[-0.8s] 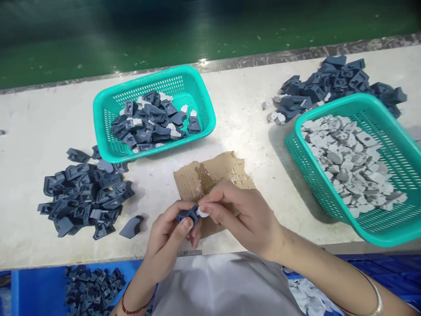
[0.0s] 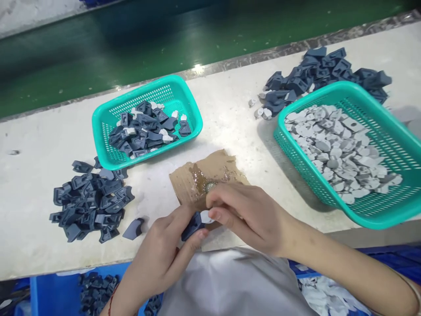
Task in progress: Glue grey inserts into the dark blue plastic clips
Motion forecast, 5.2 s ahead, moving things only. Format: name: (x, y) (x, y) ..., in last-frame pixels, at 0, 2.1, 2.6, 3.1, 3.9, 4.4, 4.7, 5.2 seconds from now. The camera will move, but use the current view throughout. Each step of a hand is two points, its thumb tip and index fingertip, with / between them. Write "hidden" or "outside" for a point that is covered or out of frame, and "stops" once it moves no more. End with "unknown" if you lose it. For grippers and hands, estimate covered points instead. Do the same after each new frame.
dark blue plastic clip: hidden hidden (161, 215) (184, 219) (189, 219) (188, 225) (196, 233) (209, 231)
small grey insert: hidden (247, 181) (212, 190) (215, 189) (195, 212) (195, 220) (212, 229) (224, 226)
left hand: (202, 228)/(209, 219) (121, 206)/(121, 198) (167, 214)/(165, 203) (193, 221)/(192, 213) (198, 223)/(197, 214) (197, 227)/(197, 219) (204, 239)/(209, 227) (218, 236)/(217, 245)
right hand: (207, 211)/(213, 220) (256, 186)/(256, 191) (221, 193)/(209, 193) (221, 191)/(212, 192) (202, 209)/(191, 213) (201, 221)/(193, 223) (206, 236)/(220, 239) (221, 230)/(234, 245)

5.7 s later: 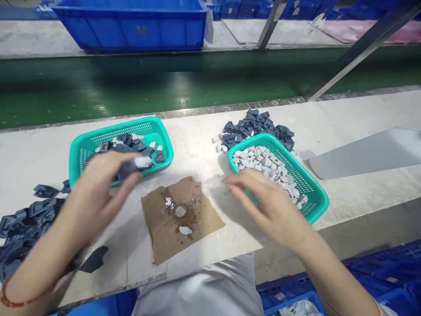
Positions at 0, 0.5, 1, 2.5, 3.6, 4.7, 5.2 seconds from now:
dark blue plastic clip: hidden hidden hidden (149, 234) (165, 245) hidden hidden
small grey insert: hidden hidden (249, 174) (187, 210) (171, 235) hidden hidden
teal basket of assembled clips: (121, 151) (121, 151) (121, 151) (121, 151) (121, 151) (127, 158) (147, 153)
left hand: (144, 178)/(142, 164) (151, 162)/(144, 138) (94, 247)/(97, 231) (151, 233)/(156, 224) (176, 245)/(177, 248) (104, 171)/(99, 152) (109, 188)/(108, 164)
right hand: (231, 188)/(224, 189) (258, 168)/(258, 169) (248, 177)/(247, 168) (189, 209)/(190, 214) (172, 233)/(174, 239) unknown

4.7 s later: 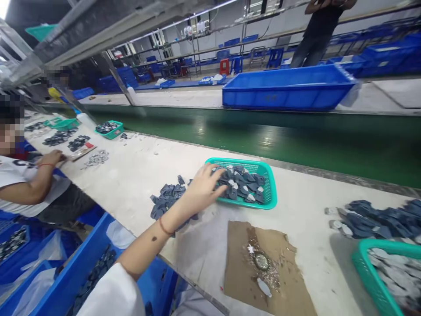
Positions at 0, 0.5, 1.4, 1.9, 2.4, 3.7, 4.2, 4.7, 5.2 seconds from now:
dark blue plastic clip: hidden hidden (219, 214) (247, 256) (243, 253) (252, 255) (256, 266) (260, 271) (253, 277)
small grey insert: hidden hidden (293, 258) (279, 260) (273, 260) (281, 268) (278, 268) (276, 272) (273, 285)
teal basket of assembled clips: (239, 183) (253, 185) (254, 181) stops
left hand: (224, 184)/(224, 170) (215, 195)/(221, 179) (220, 217)/(222, 207) (252, 265)/(252, 250) (249, 259)/(251, 251) (257, 261)/(246, 248) (259, 271)/(245, 260) (261, 289)/(258, 265) (261, 284)/(260, 289)

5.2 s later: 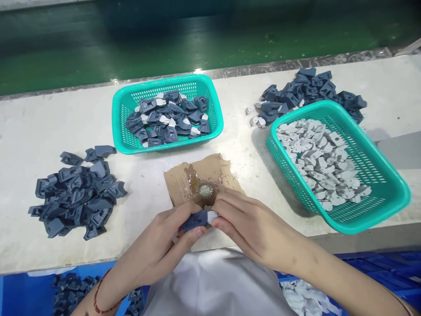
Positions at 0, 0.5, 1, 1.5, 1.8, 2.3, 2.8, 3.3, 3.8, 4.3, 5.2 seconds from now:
dark blue plastic clip: (195, 221) (204, 218) hidden hidden hidden hidden hidden hidden hidden hidden hidden
dark blue plastic clip: hidden hidden hidden hidden (99, 153) (107, 174) (174, 187) (179, 188) (179, 191) (190, 202) (191, 205)
small grey insert: hidden hidden hidden (289, 158) (207, 163) (212, 166) (208, 188) (210, 185) (211, 181) (202, 191) (200, 200)
left hand: (202, 224)/(204, 225) (212, 220)/(209, 230) (165, 136)/(156, 113) (109, 179)/(106, 164) (109, 156)/(112, 146) (106, 170)/(110, 164) (179, 185)/(180, 183) (183, 187)/(186, 179) (186, 192)/(192, 186) (197, 201)/(202, 201) (198, 204)/(201, 206)
right hand: (210, 218)/(216, 229) (216, 215)/(223, 230) (299, 144)/(288, 141) (280, 161)/(279, 161) (209, 167)/(200, 163) (212, 168)/(206, 166) (212, 185)/(203, 191) (213, 185)/(206, 188) (212, 182)/(208, 181) (204, 195)/(200, 191) (202, 201)/(199, 201)

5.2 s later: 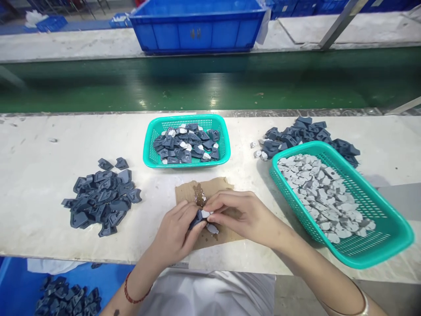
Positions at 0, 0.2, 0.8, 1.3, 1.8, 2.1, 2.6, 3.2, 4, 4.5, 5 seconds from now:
dark blue plastic clip: (197, 219) (197, 220) (198, 223) (196, 141) hidden hidden hidden hidden hidden hidden hidden
small grey insert: (206, 213) (206, 214) (207, 219) (207, 139) hidden hidden hidden hidden hidden hidden hidden
dark blue plastic clip: hidden hidden hidden hidden hidden hidden (118, 160) (157, 199) (164, 201) (166, 203) (165, 206)
long grey plastic piece: hidden hidden hidden hidden hidden hidden hidden (299, 180) (261, 204) stops
left hand: (203, 218)/(205, 221) (204, 221)/(204, 226) (206, 224)/(207, 230) (215, 143)/(198, 154) (173, 138)/(174, 131) (128, 163)/(128, 157) (130, 157)/(127, 159) (151, 192)/(156, 195) (173, 201)/(162, 200) (176, 202)/(169, 195) (173, 205)/(168, 199)
right hand: (207, 215)/(204, 214) (206, 218)/(211, 222) (206, 221)/(217, 233) (300, 180)/(287, 176) (290, 181)/(283, 180) (291, 181)/(284, 181) (292, 182)/(281, 180) (314, 183)/(304, 180) (306, 186)/(301, 182) (296, 178)/(299, 179) (300, 176)/(294, 196)

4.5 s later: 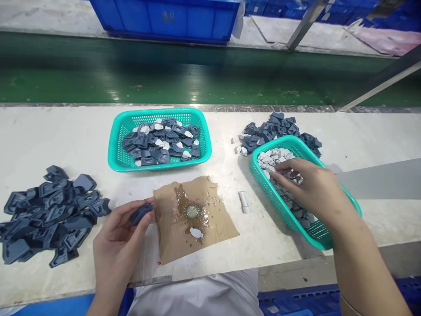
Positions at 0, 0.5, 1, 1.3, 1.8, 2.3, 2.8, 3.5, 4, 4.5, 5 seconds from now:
dark blue plastic clip: (141, 213) (139, 217) (151, 221) (154, 221) (158, 224) (161, 220) (167, 231) (174, 234) (175, 235) (207, 232) hidden
small grey insert: hidden (278, 182) (207, 204) (200, 206) (192, 208) (195, 209) (195, 214) (179, 224) (183, 226) (219, 225) hidden
left hand: (153, 210)/(144, 204) (149, 215)/(143, 208) (151, 217)/(159, 209) (156, 221)/(160, 211) (169, 225)/(169, 216) (162, 219)/(171, 212) (169, 234)/(178, 231) (177, 236)/(182, 234) (179, 236)/(179, 251) (216, 233)/(212, 251) (158, 154)/(150, 131)
right hand: (273, 173)/(275, 173) (279, 172)/(274, 192) (205, 205)/(206, 206) (204, 206)/(201, 212) (198, 209)/(195, 217) (198, 210)/(195, 218) (198, 203)/(203, 218) (182, 220)/(182, 232) (182, 221)/(190, 241) (221, 218)/(224, 244) (293, 189)/(295, 190)

